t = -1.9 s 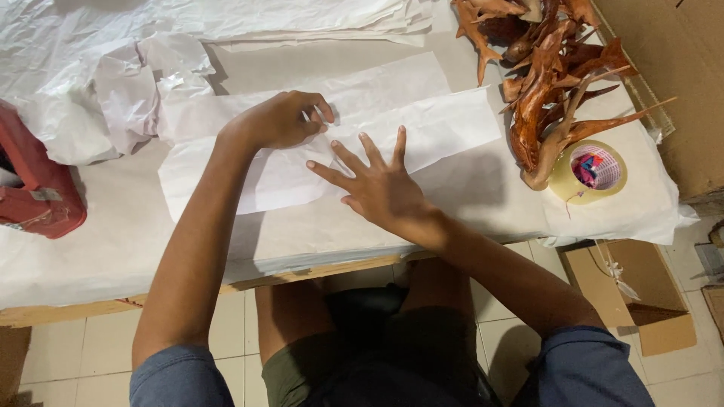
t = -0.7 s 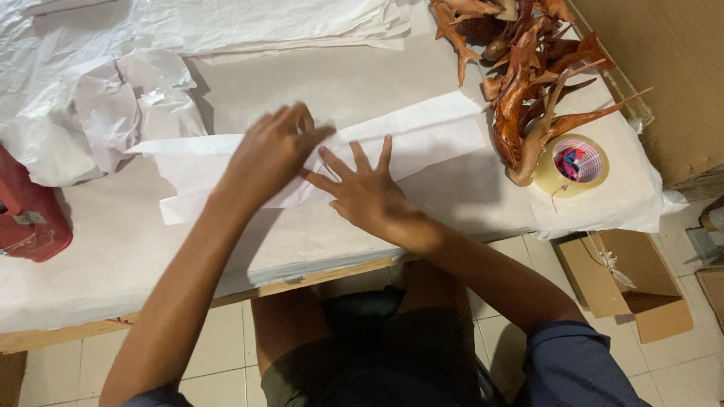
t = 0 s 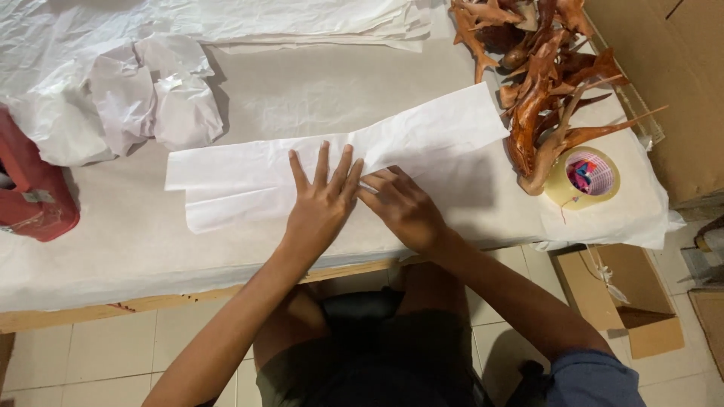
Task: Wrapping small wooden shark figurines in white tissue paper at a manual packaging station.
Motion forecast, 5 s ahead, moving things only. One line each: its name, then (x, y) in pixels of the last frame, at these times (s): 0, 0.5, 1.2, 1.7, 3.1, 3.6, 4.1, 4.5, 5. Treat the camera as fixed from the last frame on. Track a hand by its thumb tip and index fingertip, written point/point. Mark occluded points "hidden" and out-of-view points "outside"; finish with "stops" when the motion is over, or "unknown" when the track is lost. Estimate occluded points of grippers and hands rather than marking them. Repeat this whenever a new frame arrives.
white tissue paper wrapping a figurine: (339, 165) (335, 167) (335, 161) (333, 162) (348, 153) (335, 155) (348, 155) stops
left hand: (351, 189)/(364, 160) (344, 191)/(352, 170) (303, 179)/(296, 182) (309, 188)/(320, 174) (357, 173)/(371, 151) (354, 173)/(371, 153) (349, 174)/(371, 153) (355, 177)/(384, 144) (359, 180)/(395, 147)
right hand: (365, 198)/(358, 190) (350, 176)/(331, 144) (356, 170)/(337, 165) (357, 173)/(342, 168) (452, 148)/(450, 152) (411, 153)/(418, 111) (463, 130)/(453, 126) (409, 136)/(432, 135) (426, 132)/(437, 116)

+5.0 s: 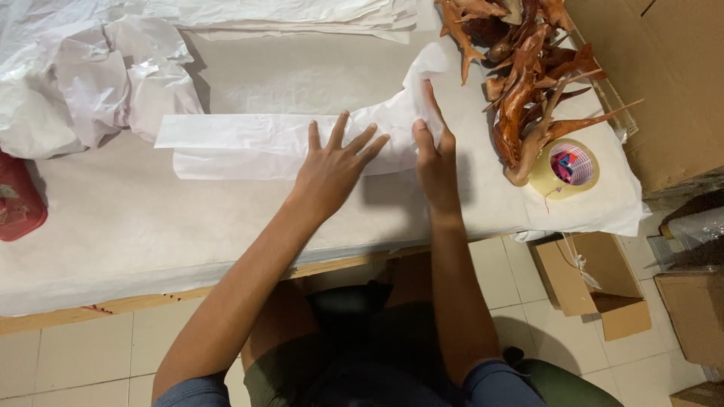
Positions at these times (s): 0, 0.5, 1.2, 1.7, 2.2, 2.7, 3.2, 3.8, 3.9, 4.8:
white tissue paper wrapping a figurine: (336, 145) (337, 140) (325, 143) (304, 143) (297, 148) (310, 144) (337, 138) (336, 137) (337, 139) (339, 144)
left hand: (349, 173)/(385, 139) (346, 175)/(373, 151) (347, 172)/(365, 158) (318, 175)/(327, 168) (230, 124)/(200, 133) (268, 144)/(241, 109) (325, 167)/(352, 111) (338, 161)/(358, 120) (339, 162)/(358, 120) (334, 176)/(333, 115)
right hand: (418, 124)/(428, 109) (367, 154)/(357, 124) (378, 154)/(366, 123) (371, 160)/(347, 134) (369, 163)/(335, 143) (368, 160)/(329, 142) (369, 157)/(377, 160) (364, 158)/(369, 143) (362, 155)/(371, 134) (359, 166)/(357, 135)

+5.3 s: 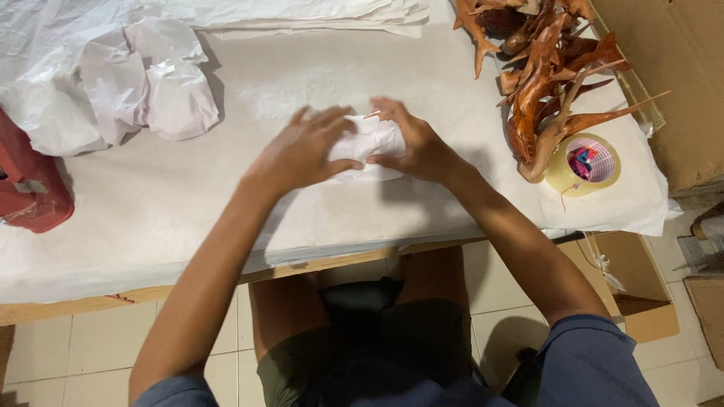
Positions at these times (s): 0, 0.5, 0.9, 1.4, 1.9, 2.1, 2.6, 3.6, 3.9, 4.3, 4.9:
white tissue paper wrapping a figurine: (348, 144) (349, 145) (302, 155) (290, 158) (290, 160) (292, 163) (295, 164) (318, 152) (317, 150) (312, 152) (310, 151)
left hand: (356, 169)/(358, 137) (360, 164)/(364, 136) (312, 172)/(305, 138) (289, 163)/(291, 138) (295, 177)/(290, 140) (302, 186)/(294, 143) (308, 187)/(298, 142) (322, 179)/(308, 138) (321, 177)/(306, 140) (314, 177)/(299, 140) (314, 177)/(299, 141)
right hand: (367, 165)/(371, 110) (377, 139)/(374, 126) (320, 165)/(311, 139) (305, 167)/(292, 137) (307, 172)/(299, 139) (309, 176)/(302, 142) (276, 149)/(261, 101) outside outside outside outside

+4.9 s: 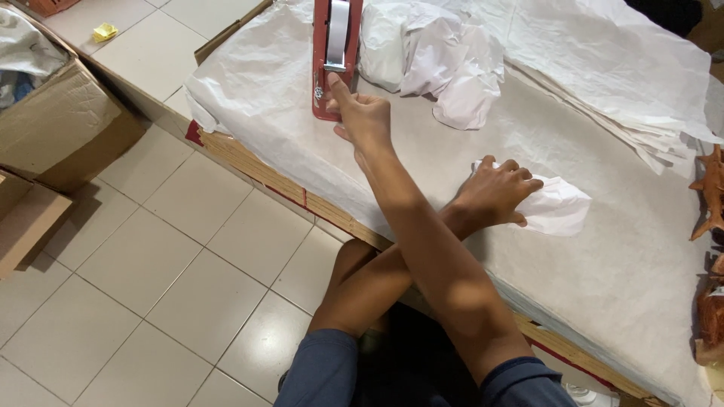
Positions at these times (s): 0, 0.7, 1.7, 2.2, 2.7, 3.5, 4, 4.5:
white tissue paper wrapping a figurine: (539, 201) (538, 204) (537, 200) (542, 200) (545, 201) (558, 202) (554, 200) (553, 199)
left hand: (522, 222)/(535, 188) (521, 224)/(533, 190) (522, 225)/(544, 189) (526, 221)/(541, 186) (511, 217)/(530, 180) (531, 216)/(557, 178) stops
right hand: (330, 73)/(328, 104) (327, 76)/(330, 104) (343, 107)/(340, 122) (356, 103)/(353, 121) (598, 171)/(590, 182) (589, 197)/(590, 209) (584, 197)/(583, 205) (586, 194)/(584, 205)

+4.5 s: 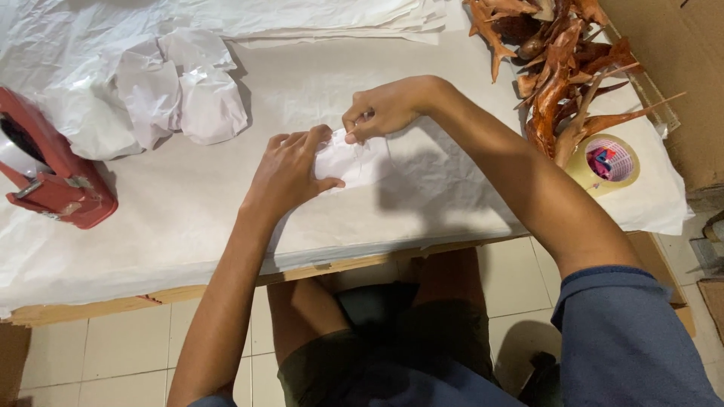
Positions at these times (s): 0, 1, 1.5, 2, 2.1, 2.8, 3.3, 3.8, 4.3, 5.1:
left hand: (340, 184)/(329, 137) (338, 183)/(338, 148) (336, 183)/(347, 155) (337, 183)/(348, 155) (337, 183)/(348, 155) (345, 179)/(349, 157) (345, 148)/(347, 141) (346, 155)/(345, 146) (339, 157)/(342, 150) (317, 160)/(304, 126)
right hand: (350, 140)/(364, 145) (349, 149)/(368, 150) (352, 153)/(381, 142) (355, 155)/(383, 134) (354, 155)/(382, 135) (360, 145)/(354, 140) (359, 151)/(353, 139) (366, 156)/(359, 141) (355, 157)/(349, 147) (371, 149)/(360, 138)

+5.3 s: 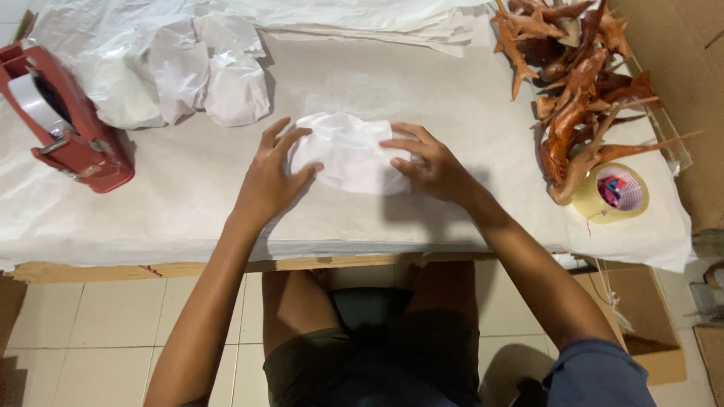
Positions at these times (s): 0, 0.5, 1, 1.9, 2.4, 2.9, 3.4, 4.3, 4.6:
white tissue paper wrapping a figurine: (350, 153) (331, 149) (324, 147) (275, 75) (255, 79) (252, 82) (247, 79) (239, 64) (234, 60)
red tape dispenser: (66, 120) (66, 120) (66, 120) (28, 107) (25, 111) (25, 114) (54, 128) stops
greenish-white tissue-wrapped bundle: (124, 92) (124, 92) (124, 92) (124, 92) (124, 92) (124, 92) (108, 76) (73, 32) (73, 34)
crumpled pinkish-white tissue-wrapped bundle: (179, 71) (179, 71) (179, 71) (179, 71) (179, 71) (179, 71) (179, 71) (148, 27) (148, 32)
left hand: (317, 168)/(307, 129) (330, 168)/(318, 135) (343, 192)/(322, 149) (103, 142)/(29, 134) (74, 147)/(1, 142) (93, 138)/(10, 131) (138, 66)/(91, 48) (173, 32)/(128, 19) (149, 42)/(132, 9)
right hand: (391, 162)/(381, 147) (365, 154)/(348, 130) (350, 182)/(338, 150) (276, 122)/(271, 86) (245, 129)/(243, 91) (235, 133)/(235, 93) (241, 146)/(235, 94) (233, 130)/(225, 80) (221, 121)/(216, 76)

